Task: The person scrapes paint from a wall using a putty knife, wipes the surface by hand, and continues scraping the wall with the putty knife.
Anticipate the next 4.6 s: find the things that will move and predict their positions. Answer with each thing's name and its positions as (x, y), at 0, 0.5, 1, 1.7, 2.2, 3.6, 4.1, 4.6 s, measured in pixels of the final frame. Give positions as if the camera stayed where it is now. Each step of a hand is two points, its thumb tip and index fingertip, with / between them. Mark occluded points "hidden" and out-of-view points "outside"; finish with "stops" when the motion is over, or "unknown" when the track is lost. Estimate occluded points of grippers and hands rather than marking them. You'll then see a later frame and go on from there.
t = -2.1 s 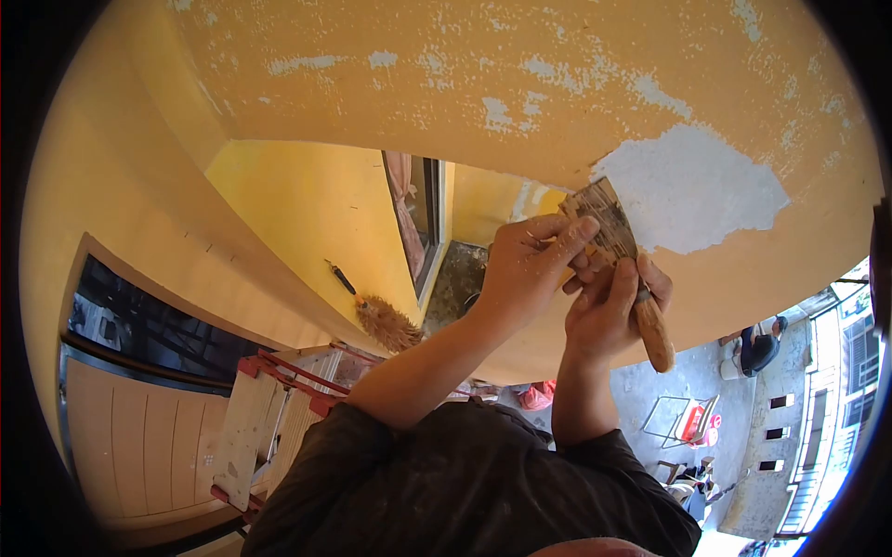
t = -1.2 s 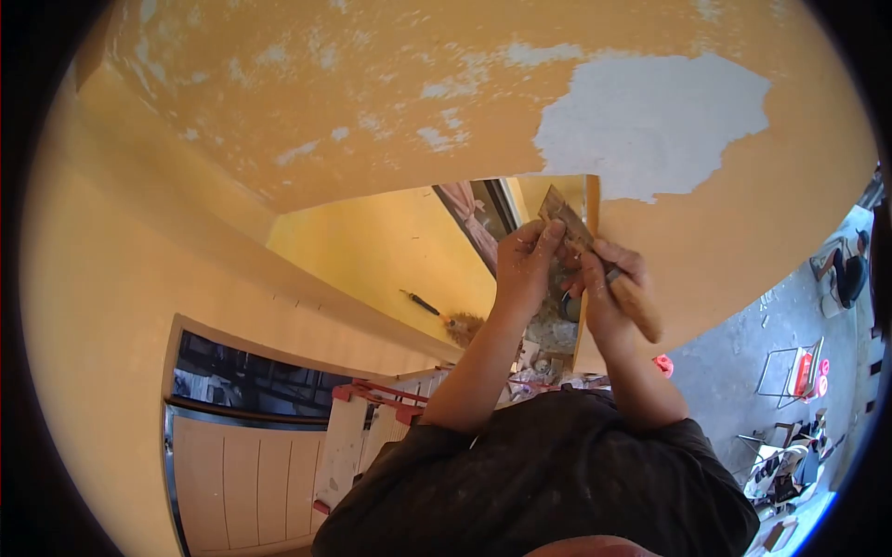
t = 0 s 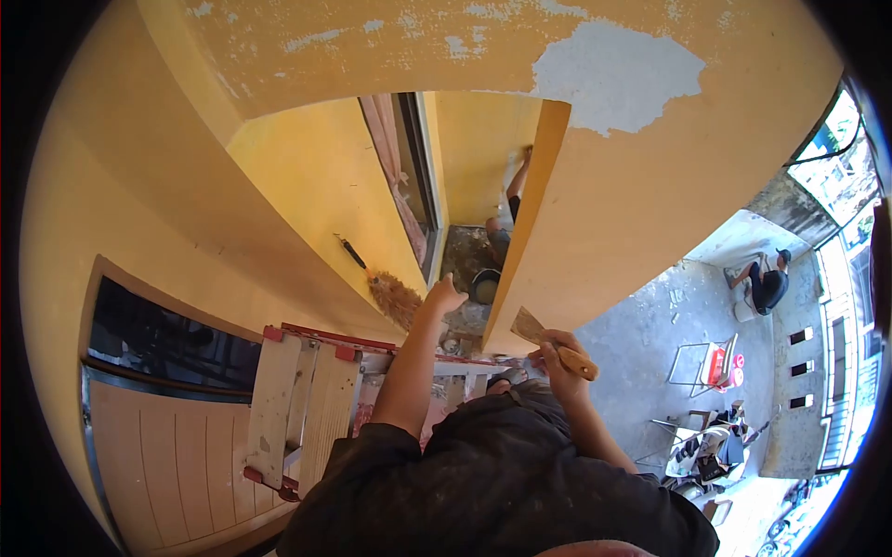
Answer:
putty knife with wooden handle: (551, 344) (558, 287) (583, 186) (575, 146) (562, 143) (550, 140) stops
left hand: (466, 297)/(447, 274) (516, 248)/(514, 257) (536, 148)/(545, 166) (527, 122)/(532, 131) (522, 120)/(522, 125) (512, 106)/(521, 118) (512, 98)/(521, 112) (509, 94)/(516, 113)
right hand: (544, 347)/(544, 336) (556, 288)/(554, 279) (584, 197)/(586, 170) (580, 163)/(583, 137) (572, 165)/(579, 138) (558, 160)/(564, 130) (562, 154)/(566, 127) (562, 141)/(563, 118)

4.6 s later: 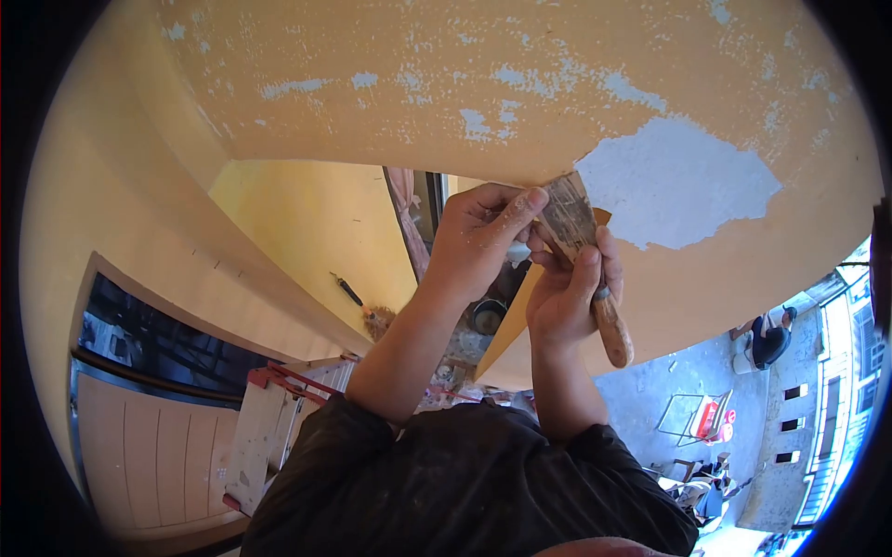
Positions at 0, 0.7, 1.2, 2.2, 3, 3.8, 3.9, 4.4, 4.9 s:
putty knife with wooden handle: (584, 253) (594, 293) (626, 271) (617, 257) (605, 238) stops
left hand: (537, 192)/(542, 212) (548, 249)/(558, 255) (571, 230)/(574, 260) (572, 229)/(573, 260) (559, 224)/(562, 244) (556, 222)/(561, 236) (554, 226)/(562, 240) (559, 214)/(561, 235) (561, 220)/(562, 236)
right hand: (591, 255)/(598, 224) (595, 324)/(616, 272) (663, 363)/(664, 299) (621, 318)/(641, 239) (629, 272)/(594, 223) (613, 271)/(584, 220) stops

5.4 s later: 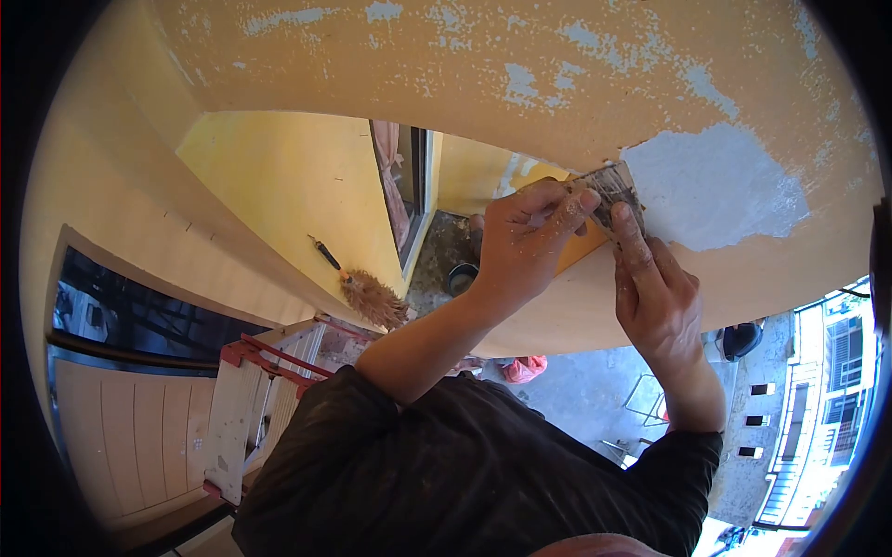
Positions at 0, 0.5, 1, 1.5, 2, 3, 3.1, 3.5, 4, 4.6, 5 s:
putty knife with wooden handle: (626, 227) (624, 228) (597, 291) (553, 356) (555, 378) (574, 423) (594, 417) (736, 327) (747, 248) stops
left hand: (589, 199)/(589, 207) (586, 203)/(578, 222) (567, 252)/(569, 247) (602, 218)/(608, 150) (599, 245)/(602, 190) (554, 397)/(557, 369) (571, 402)/(573, 371) (714, 329)/(704, 292) (757, 199)/(739, 214) (760, 193)/(733, 213) (761, 192)/(729, 214)
right hand: (628, 260)/(619, 208) (627, 257)/(622, 203) (585, 316)/(599, 276) (541, 368)/(550, 330) (548, 395)/(556, 359) (557, 427)/(599, 384) (573, 420)/(626, 378) (721, 328)/(780, 291) (729, 262)/(782, 212) (722, 251)/(771, 203) (731, 253)/(790, 208)

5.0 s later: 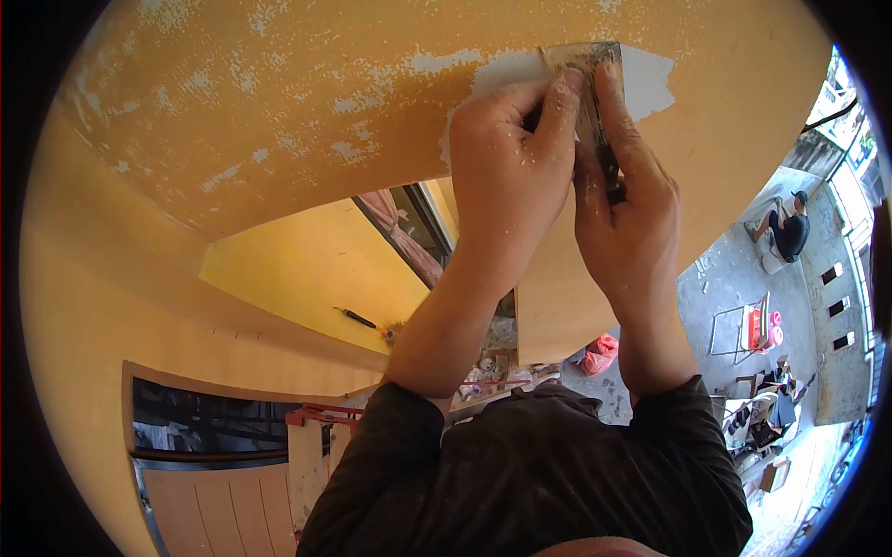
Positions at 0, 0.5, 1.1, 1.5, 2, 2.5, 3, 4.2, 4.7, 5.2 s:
putty knife with wooden handle: (596, 136) (602, 137) (620, 134) (631, 135) (632, 137) (633, 142) (637, 142) (640, 151) (643, 296) (626, 380)
left hand: (570, 83)/(564, 125) (585, 85)/(579, 116) (611, 84)/(596, 116) (626, 81)/(606, 115) (626, 69)/(606, 99) (626, 69)/(607, 101) (621, 75)/(600, 112) (632, 74)/(612, 99) (584, 260)/(572, 254) (686, 114)/(647, 9)
right hand: (593, 156)/(605, 72) (592, 162)/(612, 85) (608, 157)/(634, 89) (618, 153)/(645, 85) (614, 159)/(643, 86) (616, 157)/(644, 88) (618, 154)/(646, 88) (625, 145)/(652, 80) (625, 303)/(647, 266) (620, 383)/(633, 364)

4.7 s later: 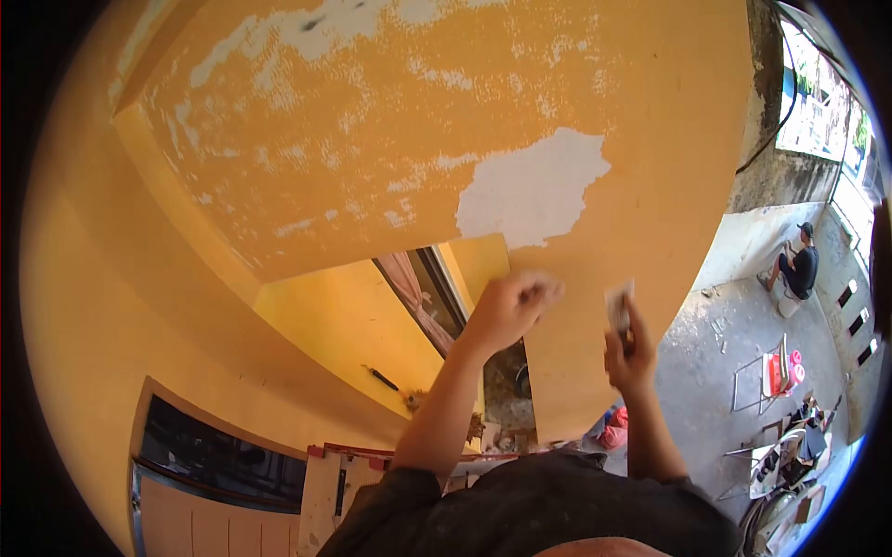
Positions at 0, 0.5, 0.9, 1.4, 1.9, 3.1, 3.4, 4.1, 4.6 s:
putty knife with wooden handle: (623, 329) (632, 425) (634, 430) (639, 446) (645, 414) (550, 386) (529, 341) (511, 248) (500, 249)
left hand: (559, 293)/(553, 293) (580, 172)/(542, 122) (671, 323)/(686, 292) (387, 252)/(338, 259) (501, 377)/(505, 379) (521, 371)/(525, 384) (493, 327)/(496, 341) (486, 255)/(497, 263) (469, 250)/(482, 255)
right hand: (608, 336)/(624, 303) (626, 429)/(638, 409) (625, 437)/(635, 418) (630, 452)/(640, 432) (639, 422)/(637, 406) (548, 394)/(550, 369) (548, 368)/(540, 338) (535, 270)/(490, 240) (524, 266)/(480, 242)

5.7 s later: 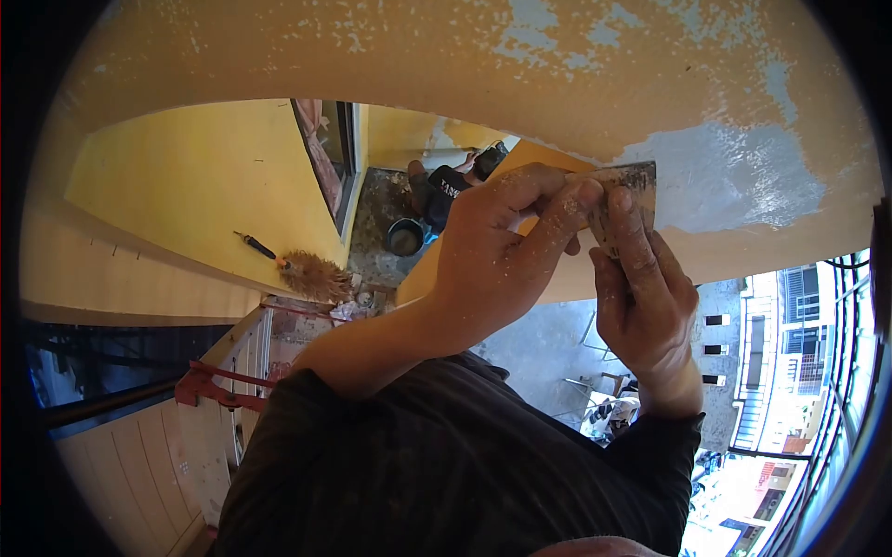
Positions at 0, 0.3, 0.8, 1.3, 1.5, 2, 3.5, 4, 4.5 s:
putty knife with wooden handle: (627, 234) (622, 235) (617, 229) (592, 232) (586, 238) (576, 235) (627, 244) (623, 237) (624, 233)
left hand: (585, 199)/(591, 197) (583, 196)/(588, 185) (580, 195)/(582, 187) (545, 191)/(537, 205) (550, 198)/(533, 213) (533, 187)/(525, 202) (607, 225)/(599, 226) (595, 210)/(581, 226) (602, 210)/(589, 225)
right hand: (613, 256)/(618, 191) (608, 250)/(612, 187) (598, 242)/(608, 186) (574, 248)/(580, 191) (563, 248)/(574, 190) (550, 248)/(566, 185) (620, 243)/(617, 243) (617, 234)/(617, 249) (619, 232)/(606, 225)

